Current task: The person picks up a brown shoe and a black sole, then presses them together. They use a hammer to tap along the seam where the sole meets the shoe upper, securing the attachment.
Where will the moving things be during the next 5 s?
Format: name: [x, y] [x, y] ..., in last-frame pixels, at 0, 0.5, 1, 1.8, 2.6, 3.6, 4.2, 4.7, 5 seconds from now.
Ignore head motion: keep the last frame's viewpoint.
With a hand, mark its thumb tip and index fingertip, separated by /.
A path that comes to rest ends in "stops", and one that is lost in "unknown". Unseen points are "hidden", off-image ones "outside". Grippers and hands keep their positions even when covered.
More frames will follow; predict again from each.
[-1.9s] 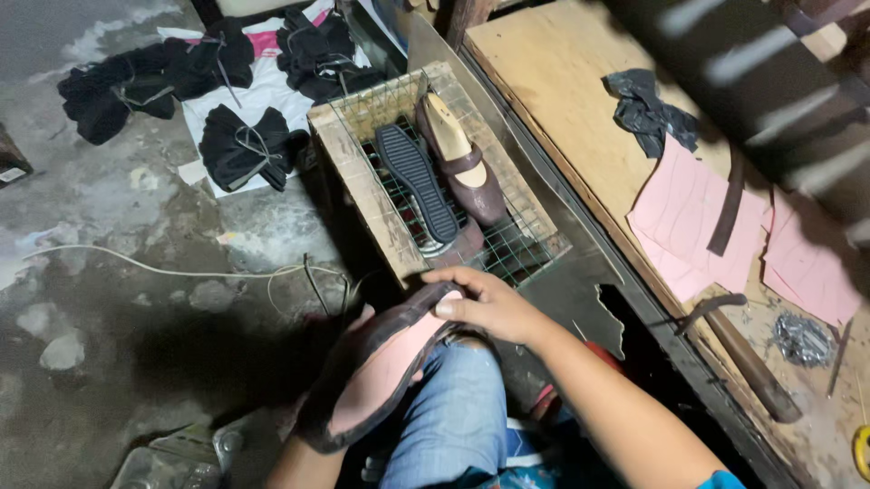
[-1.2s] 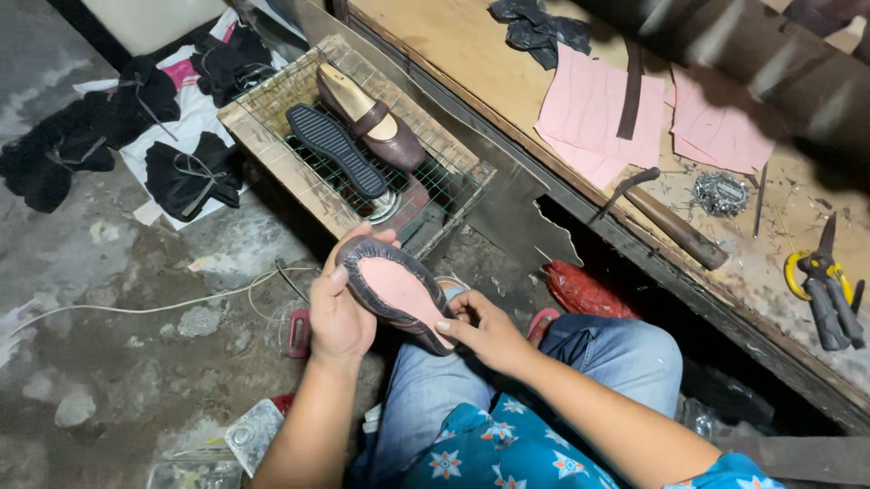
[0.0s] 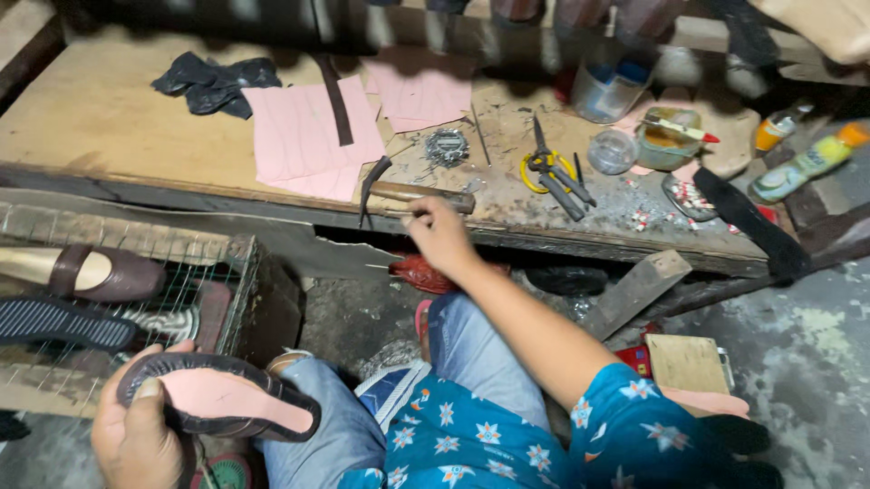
brown shoe with pink underside: [220, 398] [300, 376] [380, 354] [466, 365] [408, 355] [316, 360] [298, 374] [380, 404] [370, 425]
black rubber sole: [727, 433] [727, 433] [766, 467] [745, 448] [763, 438] [767, 425] [797, 339] [405, 283] [285, 335]
right hand: [397, 218]/[403, 204] [442, 311]/[442, 301] [674, 428]/[676, 432] [698, 411]/[683, 417] [700, 415]/[718, 418] [717, 418]/[734, 417] [757, 340]/[773, 337] [452, 325]/[431, 291] [374, 359]/[343, 344]

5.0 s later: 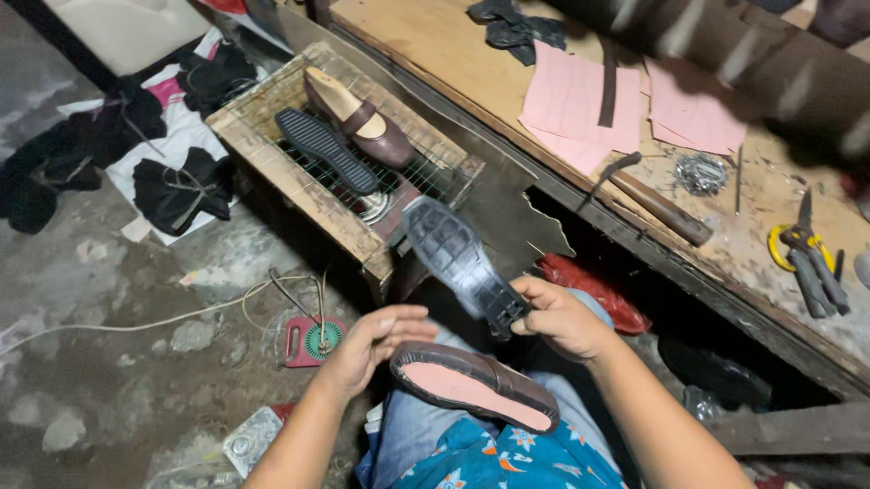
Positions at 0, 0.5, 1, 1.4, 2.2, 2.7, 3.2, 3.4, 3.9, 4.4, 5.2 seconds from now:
brown shoe with pink underside: [473, 387] [473, 387] [473, 387] [473, 387] [473, 387] [473, 387] [468, 384] [474, 367] [449, 294] [437, 291] [435, 296]
black rubber sole: [462, 265] [422, 269] [430, 234] [439, 188] [174, 158] [230, 166] [524, 227] [563, 268] [542, 325] [477, 328] [474, 329]
left hand: [389, 318]/[420, 305] [365, 235]/[383, 213] [370, 188]/[361, 174] [369, 176]/[349, 156] [149, 196]/[139, 183] [216, 211]/[208, 192] [402, 354]/[391, 311] [434, 348]/[417, 309] [459, 271]/[447, 212] [427, 258]/[452, 224] [421, 266]/[446, 230]
right hand: [518, 327]/[496, 300] [492, 299]/[479, 286] [494, 238]/[473, 248] [499, 184]/[480, 193] [324, 176]/[324, 148] [326, 169]/[326, 175] [531, 216]/[505, 211] [587, 255]/[536, 253] [561, 316]/[540, 295] [496, 321]/[484, 306] [490, 319]/[479, 307]

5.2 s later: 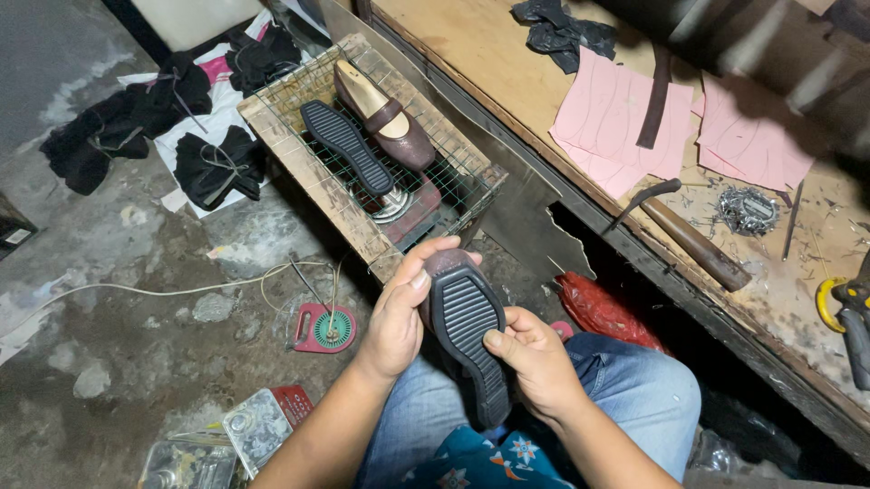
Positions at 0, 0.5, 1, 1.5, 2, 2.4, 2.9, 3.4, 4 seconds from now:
brown shoe with pink underside: [442, 302] [438, 298] [430, 308] [425, 310] [429, 328] [413, 323] [399, 339] [385, 330] [400, 324]
black rubber sole: [473, 342] [471, 343] [453, 352] [447, 353] [436, 317] [419, 290] [399, 308] [388, 347] [394, 345]
left hand: [421, 275]/[453, 241] [456, 307]/[452, 249] [441, 314]/[439, 266] [434, 310]/[432, 270] [394, 264]/[400, 248] [356, 247]/[366, 248] [353, 278]/[337, 255] [358, 352]/[331, 307] [364, 338]/[345, 314]
right hand: [492, 334]/[483, 320] [491, 334]/[482, 322] [476, 347]/[469, 335] [470, 347]/[461, 336] [475, 362]/[467, 319] [466, 348]/[478, 296] [455, 358]/[467, 306] [444, 383]/[448, 336] [449, 379]/[464, 336]

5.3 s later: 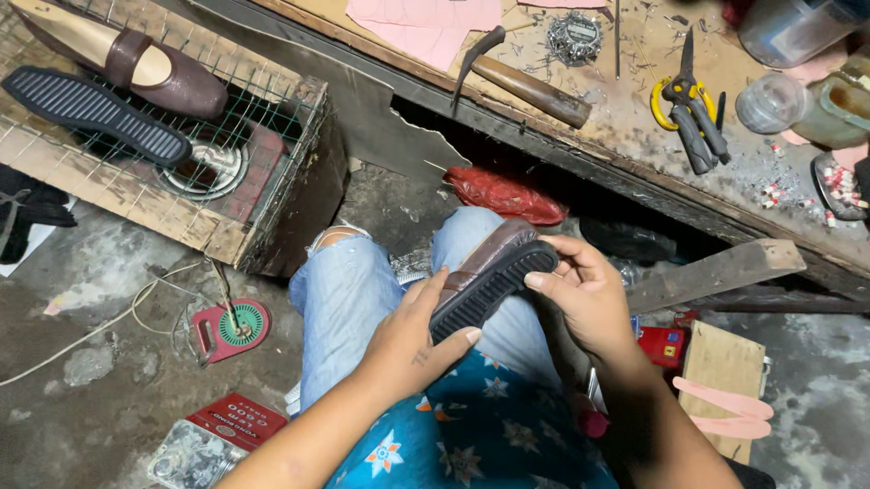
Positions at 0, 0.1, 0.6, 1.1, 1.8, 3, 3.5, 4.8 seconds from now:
brown shoe with pink underside: [480, 269] [481, 268] [459, 281] [406, 292] [383, 309] [393, 275] stops
black rubber sole: [492, 291] [493, 290] [466, 315] [420, 328] [405, 336] [402, 292] stops
left hand: [470, 336]/[440, 266] [473, 328]/[444, 264] [489, 210]/[504, 204] [419, 213]/[445, 233] [390, 236]/[420, 249] [354, 328]/[328, 284] [339, 318]/[323, 281] [346, 306]/[334, 280]
right hand: [535, 280]/[540, 244] [533, 280]/[537, 244] [527, 286]/[533, 252] [452, 301]/[456, 266] [430, 303]/[436, 276] [361, 327]/[348, 298] [351, 312]/[346, 294] [369, 315]/[375, 272]

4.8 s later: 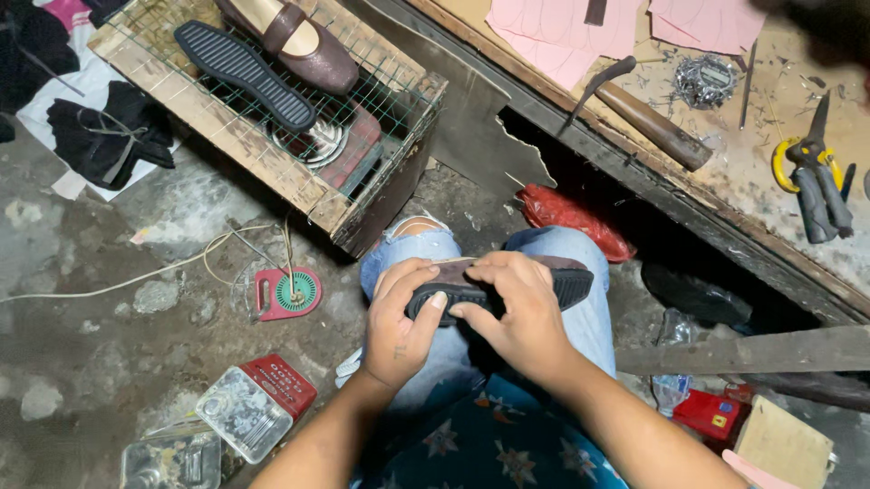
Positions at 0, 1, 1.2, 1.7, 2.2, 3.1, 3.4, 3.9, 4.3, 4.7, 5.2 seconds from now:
brown shoe with pink underside: [492, 273] [493, 266] [493, 264] [493, 267] [491, 270] [500, 271] [501, 275] [498, 279] [500, 285] [503, 287] [508, 289]
black rubber sole: [496, 296] [494, 295] [493, 294] [493, 294] [492, 297] [503, 304] [504, 304] [503, 308] [508, 311] stops
left hand: [439, 299]/[434, 272] [439, 285]/[438, 262] [440, 283]/[438, 260] [442, 286]/[442, 263] [440, 291]/[438, 265] [494, 301]/[480, 260] [495, 299]/[480, 275] [493, 303]/[479, 276] [509, 320]/[508, 262] [516, 316]/[510, 267] [542, 325]/[530, 272]
right hand: [460, 313]/[476, 273] [496, 292]/[509, 286] [494, 288]/[506, 278] [491, 295]/[504, 286] [490, 299]/[505, 266] [511, 301]/[523, 281] [511, 300]/[529, 264] [520, 299]/[534, 282] [519, 306]/[540, 276] [533, 304]/[543, 290] [552, 314]/[563, 285]

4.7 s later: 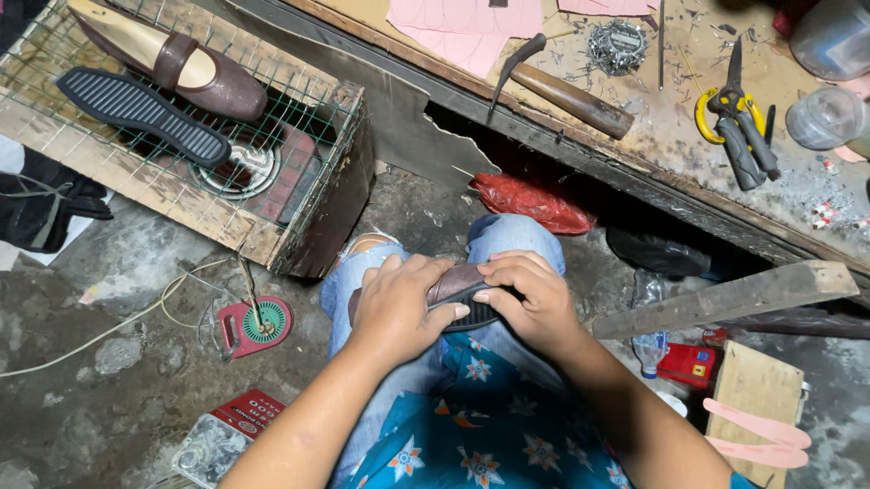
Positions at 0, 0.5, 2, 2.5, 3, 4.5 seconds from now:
brown shoe with pink underside: [449, 285] [455, 286] [461, 290] [412, 289] [437, 290] [415, 292]
black rubber sole: [459, 311] [462, 310] [472, 313] [418, 318] [438, 318] [419, 321]
left hand: [464, 313]/[452, 264] [493, 316]/[474, 265] [495, 318]/[476, 266] [375, 308]/[352, 265] [433, 314]/[423, 292] [413, 310]/[405, 295]
right hand: [482, 296]/[489, 281] [502, 303]/[508, 273] [513, 319]/[537, 256] [477, 330]/[460, 274] [450, 314]/[462, 296] [427, 309]/[432, 293]

